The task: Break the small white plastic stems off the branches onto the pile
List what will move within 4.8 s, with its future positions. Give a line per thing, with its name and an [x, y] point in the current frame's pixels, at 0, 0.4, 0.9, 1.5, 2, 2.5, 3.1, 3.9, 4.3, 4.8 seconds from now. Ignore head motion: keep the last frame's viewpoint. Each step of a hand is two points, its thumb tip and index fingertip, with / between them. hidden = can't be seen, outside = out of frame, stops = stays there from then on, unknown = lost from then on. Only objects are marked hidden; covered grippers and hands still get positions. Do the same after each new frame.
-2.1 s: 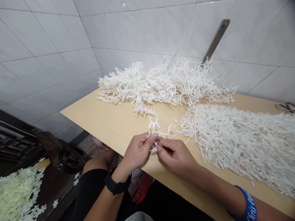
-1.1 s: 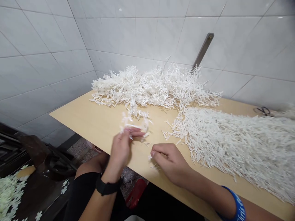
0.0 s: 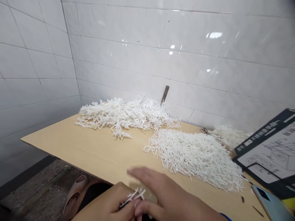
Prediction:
white plastic branch with many small stems: [121, 133] [121, 133] [121, 133] [124, 121] [135, 154] [132, 159] [129, 164] [131, 162] [130, 162] [133, 159]
left hand: [138, 194]/[134, 213] [113, 177]/[119, 176] [115, 157]/[118, 157] [120, 119]/[119, 120] [130, 149]/[132, 151] [127, 147]/[127, 151] [128, 149]/[128, 151] [129, 149]/[129, 152] [130, 151]/[128, 153] [127, 148]/[128, 150]
right hand: [137, 206]/[130, 176] [159, 115]/[162, 105] [144, 167]/[143, 151] [125, 198]/[117, 189] [143, 156]/[141, 149] [137, 160]/[138, 163] [135, 174]/[132, 164] [136, 177]/[129, 174] [137, 179]/[128, 174] [137, 173]/[133, 170]

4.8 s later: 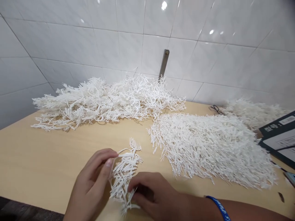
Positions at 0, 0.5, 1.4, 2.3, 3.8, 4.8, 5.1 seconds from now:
white plastic branch with many small stems: [125, 175] [131, 167] [129, 175] [126, 168] [123, 168] [107, 156] [113, 160]
left hand: [112, 162]/[115, 161] [132, 184]/[137, 173] [125, 176]/[122, 195] [128, 177]/[129, 179] [125, 173]/[127, 175] [111, 166]/[115, 168] [122, 170]/[128, 170]
right hand: [133, 201]/[127, 196] [137, 170]/[138, 177] [134, 192]/[145, 200] [141, 173]/[132, 170] [141, 173]/[135, 169] [152, 157]/[145, 159] [134, 179]/[129, 171]

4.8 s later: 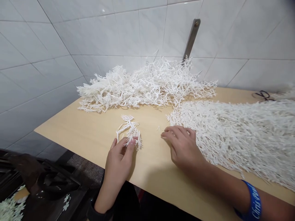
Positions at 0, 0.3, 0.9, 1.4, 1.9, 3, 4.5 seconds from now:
white plastic branch with many small stems: [130, 132] [136, 136] [139, 136] [134, 135] [135, 135] [145, 145] [142, 144]
left hand: [133, 141]/[137, 144] [143, 145]/[147, 147] [142, 149]/[143, 157] [144, 148]/[146, 152] [135, 143]/[137, 149] [149, 158]/[151, 153] [142, 155]/[143, 164]
right hand: [171, 139]/[163, 141] [153, 154]/[149, 147] [158, 155]/[161, 162] [159, 148]/[153, 143] [164, 148]/[164, 156] [158, 151]/[158, 156] [148, 159]/[149, 162]

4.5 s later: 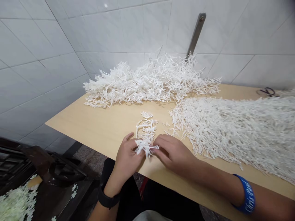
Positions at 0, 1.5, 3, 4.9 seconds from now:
white plastic branch with many small stems: [146, 136] [141, 131] [143, 140] [143, 138]
left hand: [146, 146]/[146, 155] [140, 138]/[147, 145] [142, 142]/[144, 149] [141, 143]/[140, 151]
right hand: [151, 150]/[153, 153] [170, 136]/[169, 141] unknown

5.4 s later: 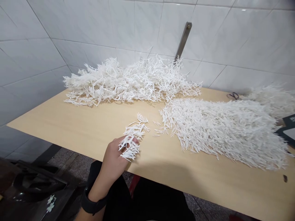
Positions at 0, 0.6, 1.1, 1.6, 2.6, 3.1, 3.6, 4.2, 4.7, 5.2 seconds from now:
white plastic branch with many small stems: [134, 138] [130, 136] [133, 142] [130, 142] [127, 134] [135, 143] [128, 134] [124, 135] [121, 135] [131, 144]
left hand: [135, 142]/[136, 146] [130, 138]/[137, 132] [135, 146]/[141, 138] [137, 144]/[139, 144] [124, 138]/[127, 143] [135, 148]/[142, 143] [124, 138]/[127, 140] [121, 138]/[125, 136] [122, 136]/[127, 133] [136, 147]/[137, 141]

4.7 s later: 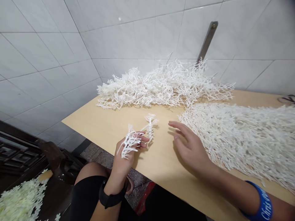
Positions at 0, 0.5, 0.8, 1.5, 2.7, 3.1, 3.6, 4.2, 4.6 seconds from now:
white plastic branch with many small stems: [138, 136] [147, 146] [151, 154] [158, 141] [156, 144] [155, 146] [155, 145] [155, 149] [154, 151]
left hand: [139, 137]/[144, 135] [152, 149]/[153, 144] [156, 154]/[156, 161] [154, 149]/[153, 136] [153, 148]/[155, 146] [159, 152]/[158, 154] [155, 148]/[155, 151] [160, 155]/[160, 159] [163, 160]/[161, 163]
right hand: [176, 137]/[169, 127] [161, 149]/[156, 146] [159, 151]/[158, 151] [160, 146]/[160, 146] [163, 148]/[157, 146] [165, 145]/[161, 145] [167, 145]/[161, 148] [162, 149]/[154, 143] [160, 150]/[153, 154]

